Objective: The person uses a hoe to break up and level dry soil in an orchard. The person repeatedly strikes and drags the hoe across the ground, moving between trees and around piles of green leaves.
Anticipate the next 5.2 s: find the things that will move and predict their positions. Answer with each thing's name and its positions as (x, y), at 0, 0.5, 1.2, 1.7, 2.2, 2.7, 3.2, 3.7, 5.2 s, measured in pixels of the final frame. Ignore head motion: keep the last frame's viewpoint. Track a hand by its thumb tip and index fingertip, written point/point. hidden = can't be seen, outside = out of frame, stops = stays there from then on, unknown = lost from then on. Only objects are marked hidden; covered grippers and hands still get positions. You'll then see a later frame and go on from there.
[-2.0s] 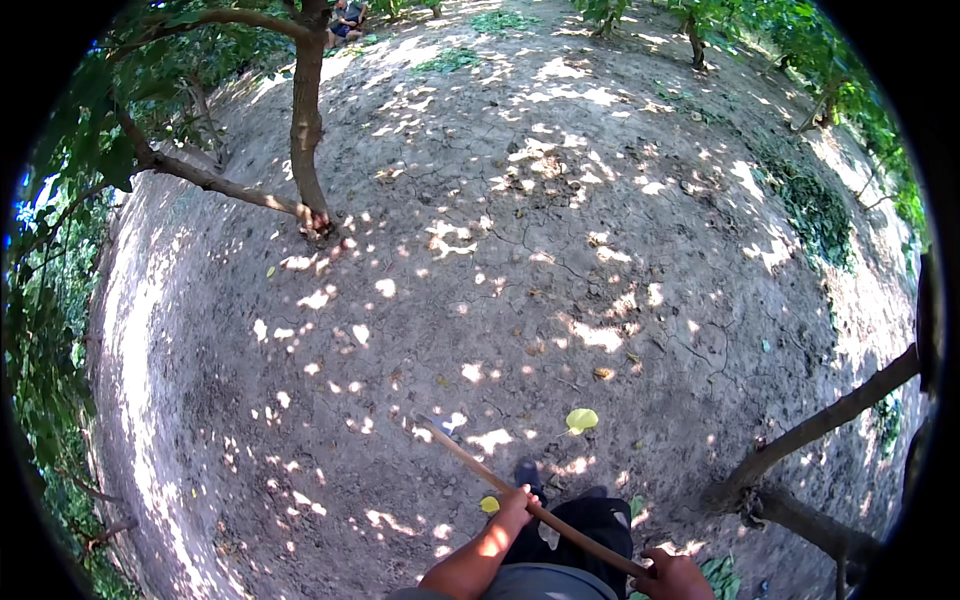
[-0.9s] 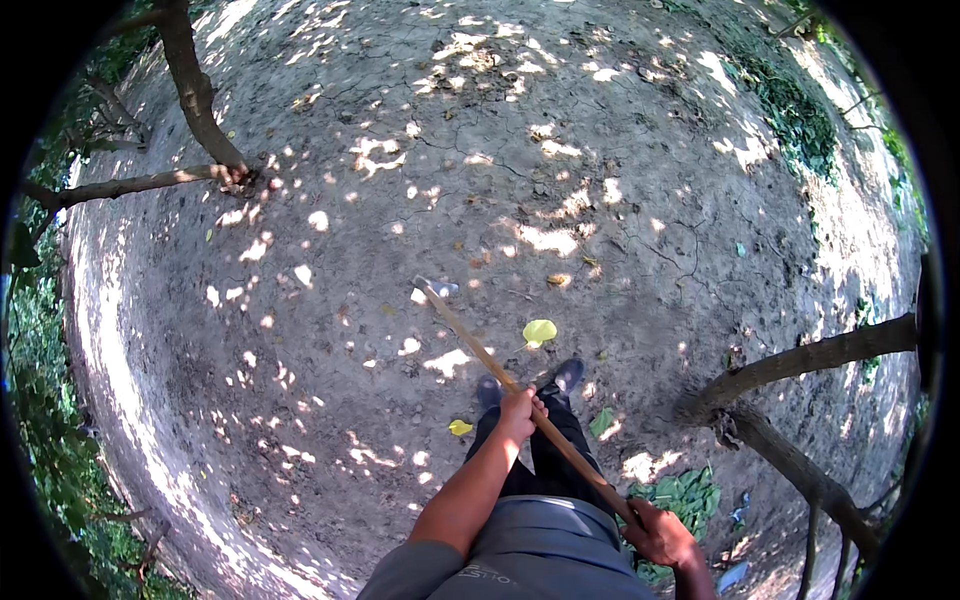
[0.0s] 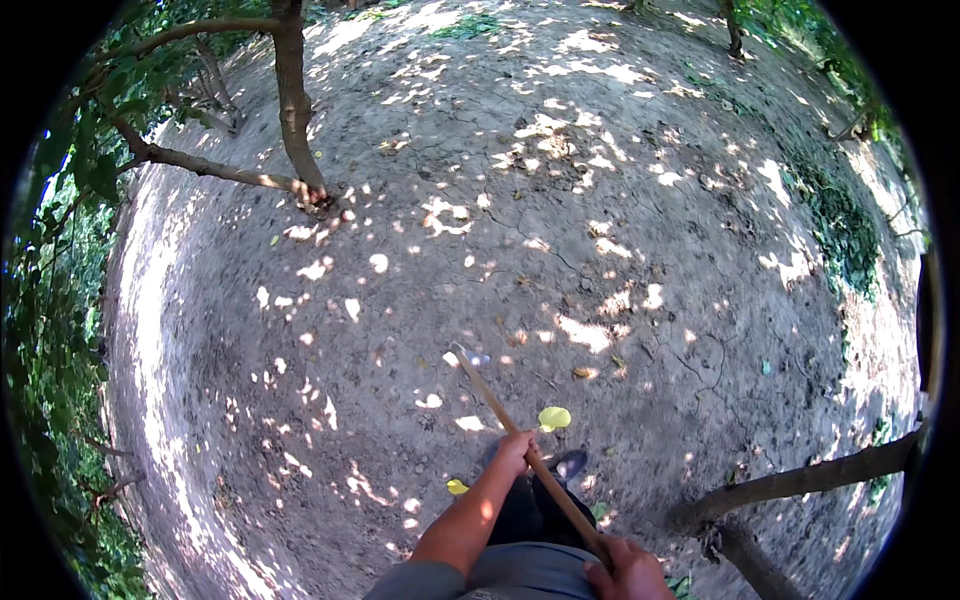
long wooden-handled hoe: (514, 429) (513, 424) (553, 426) (583, 377) (620, 393) (663, 401) (664, 447) (659, 468) (674, 423)
left hand: (535, 430)/(533, 435) (533, 425)/(529, 432) (555, 427)/(551, 432) (589, 390)/(585, 397) (623, 432)/(619, 434) (654, 457)/(649, 459) (646, 507)/(639, 509) (641, 528)/(631, 530) (680, 456)/(669, 463)
right hand: (597, 566)/(606, 543) (597, 557)/(606, 528) (647, 542)/(657, 530) (622, 551)/(629, 547) (601, 542)/(611, 543) (607, 540)/(616, 544) (599, 569)/(605, 575) (615, 552)/(615, 556) (647, 548)/(647, 549)

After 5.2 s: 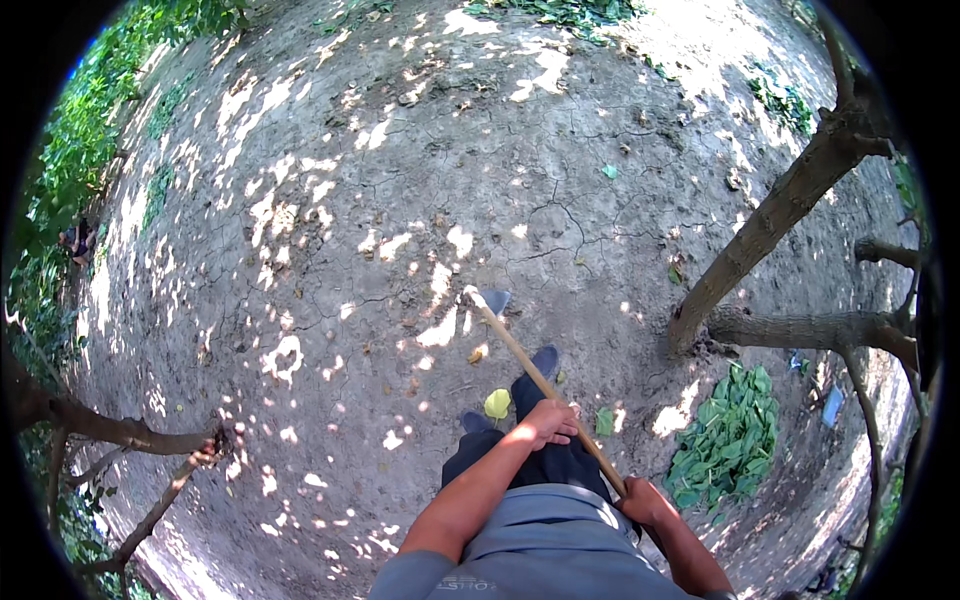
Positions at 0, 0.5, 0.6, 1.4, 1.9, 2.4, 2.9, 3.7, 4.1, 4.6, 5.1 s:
long wooden-handled hoe: (546, 388) (570, 292) (562, 265) (543, 242) (524, 260) (490, 222) (460, 237) (397, 195) (383, 204) (419, 232) (399, 238)
left hand: (578, 407)/(577, 416) (588, 333)/(598, 348) (580, 306)/(595, 321) (568, 283)/(569, 293) (554, 297)/(553, 306) (533, 254)/(529, 267) (501, 254)/(501, 262) (440, 213)/(439, 219) (425, 218)/(428, 225) (461, 243)/(462, 248) (438, 240)/(441, 244)
right hand: (618, 505)/(624, 497) (639, 418)/(645, 405) (626, 398)/(632, 385) (574, 338)/(580, 334) (555, 351)/(565, 345) (540, 316)/(550, 308) (562, 348)/(576, 335) (480, 273)/(495, 268) (450, 266)/(463, 260) (538, 321)/(552, 312) (520, 282)/(529, 271)

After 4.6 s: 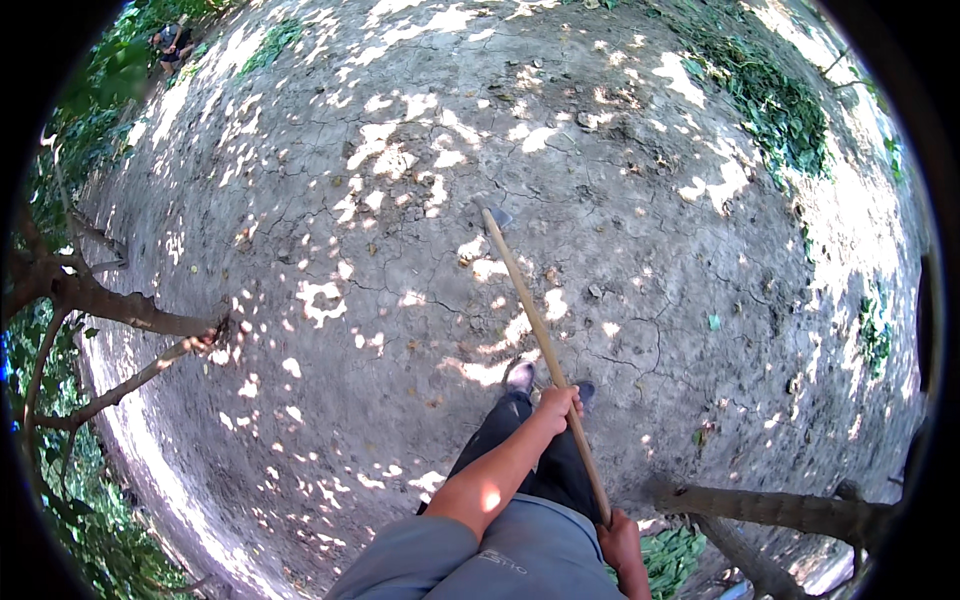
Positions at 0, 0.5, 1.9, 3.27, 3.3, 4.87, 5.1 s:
long wooden-handled hoe: (550, 357) (530, 355) (559, 334) (551, 399) (550, 399) (439, 344) (446, 340)
left hand: (577, 386)/(576, 393) (562, 373)/(562, 378) (592, 369)/(589, 377) (588, 414)/(587, 419) (589, 415)/(588, 420) (487, 352)/(489, 361) (502, 360)/(502, 372)
right hand: (597, 526)/(610, 522) (605, 486)/(617, 479) (596, 478)/(607, 475) (651, 532)/(661, 524) (653, 532)/(663, 524) (527, 465)/(545, 454) (538, 475)/(555, 464)

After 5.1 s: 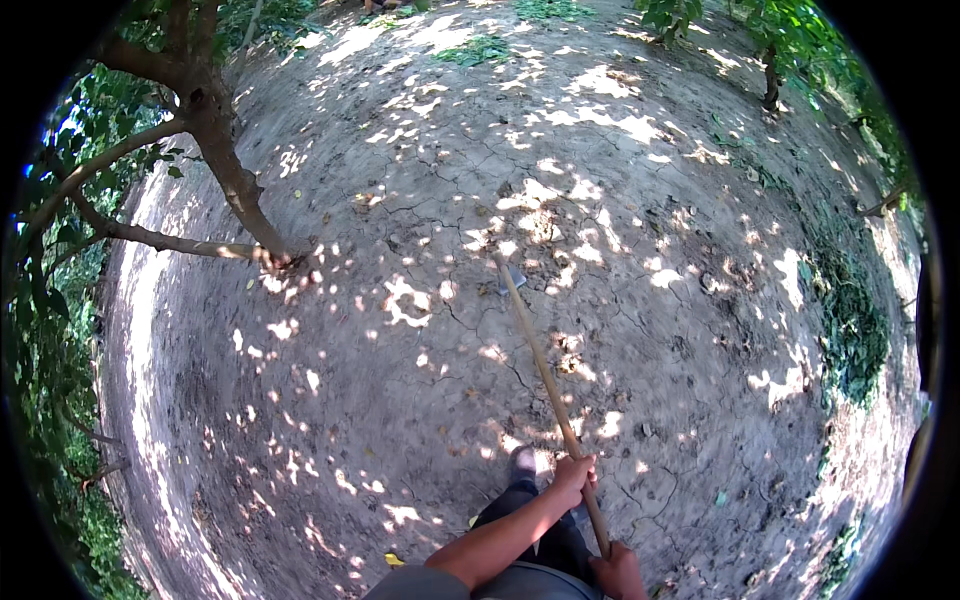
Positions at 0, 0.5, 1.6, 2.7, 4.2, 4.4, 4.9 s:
long wooden-handled hoe: (562, 415) (568, 414) (620, 441) (665, 397) (762, 432) (772, 440) (769, 442)
left hand: (593, 453)/(587, 463) (596, 446)/(588, 457) (616, 419)/(613, 426) (622, 368)/(620, 372) (713, 394)/(712, 399) (728, 407)/(727, 411) (729, 411)/(726, 412)
right hand: (592, 558)/(605, 554) (579, 555)/(586, 558) (639, 553)/(651, 522) (745, 482)/(739, 479) (819, 536)/(816, 532) (821, 520)/(820, 518) (813, 512)/(812, 517)

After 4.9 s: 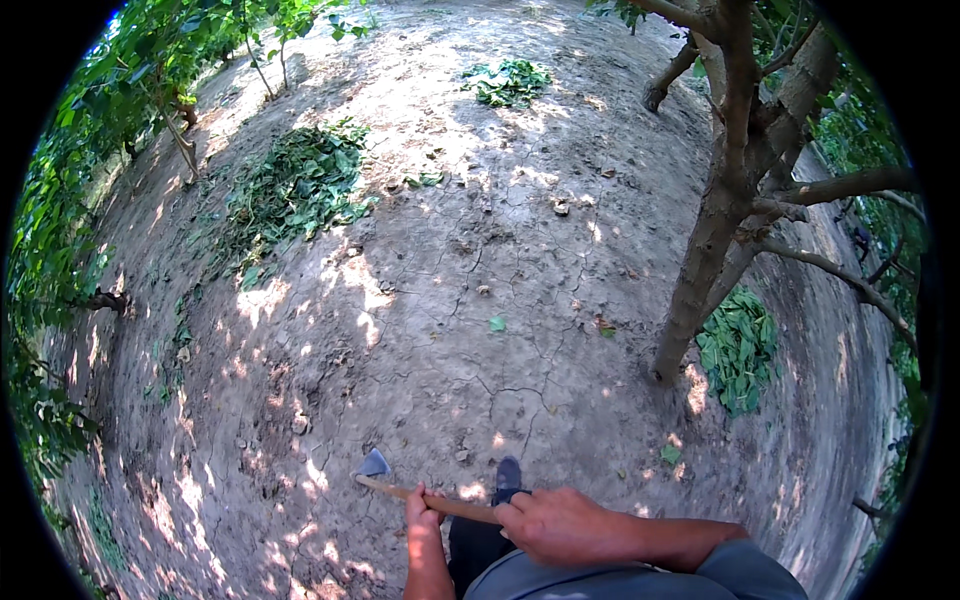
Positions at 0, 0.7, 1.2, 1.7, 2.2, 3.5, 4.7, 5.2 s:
long wooden-handled hoe: (438, 502) (427, 513) (433, 523) (430, 529) (449, 524) (443, 496) (444, 490) (459, 497)
left hand: (419, 481)/(422, 491) (417, 489)/(416, 496) (414, 494)/(416, 498) (410, 494)/(408, 498) (431, 491)/(429, 495) (447, 474)/(450, 477) stops
right hand: (512, 537)/(517, 521) (505, 545)/(517, 535) (499, 563)/(510, 550) (498, 578)/(507, 563) (554, 582)/(561, 562) (538, 559)/(555, 536) (536, 542)/(553, 523) (549, 548)/(565, 533)

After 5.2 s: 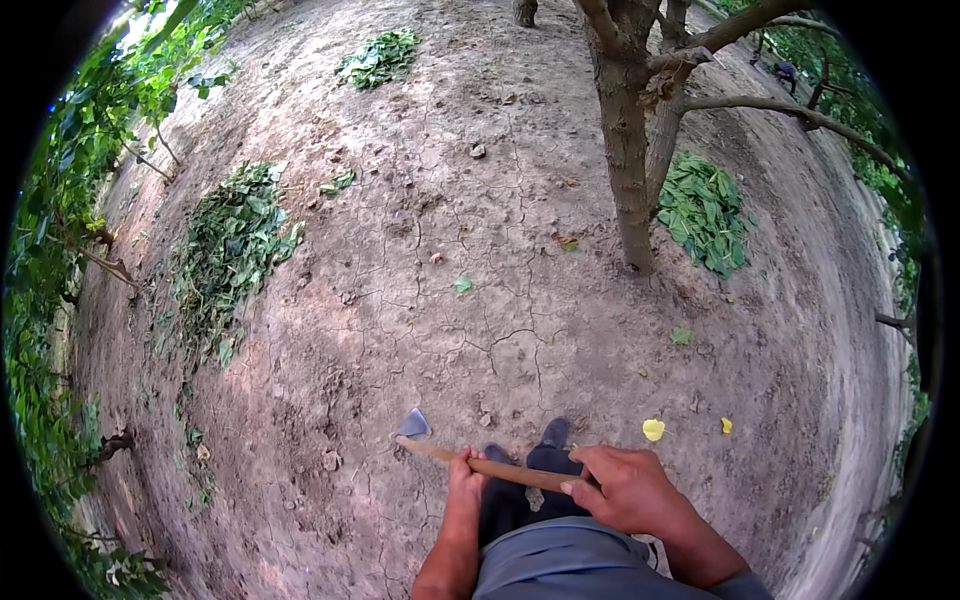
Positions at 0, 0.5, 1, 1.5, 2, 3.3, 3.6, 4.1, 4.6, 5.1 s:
long wooden-handled hoe: (483, 466) (510, 459) (510, 469) (511, 467) (524, 440) (615, 460) (627, 438) (686, 421) (770, 434) (805, 416)
left hand: (469, 445)/(470, 450) (476, 442)/(478, 448) (476, 447)/(477, 450) (486, 443)/(487, 446) (517, 423)/(521, 429) (575, 418)/(577, 429) (585, 400)/(588, 406) (626, 379)/(630, 385) (709, 390)/(713, 395) (754, 377)/(757, 382)
right hand: (575, 488)/(586, 466) (610, 473)/(620, 458) (622, 490)/(626, 472) (633, 530)/(634, 504) (669, 526)/(672, 514) (709, 553)/(709, 552) (722, 542)/(722, 540) (757, 520)/(759, 516) (814, 501)/(816, 496) (842, 478)/(844, 474)

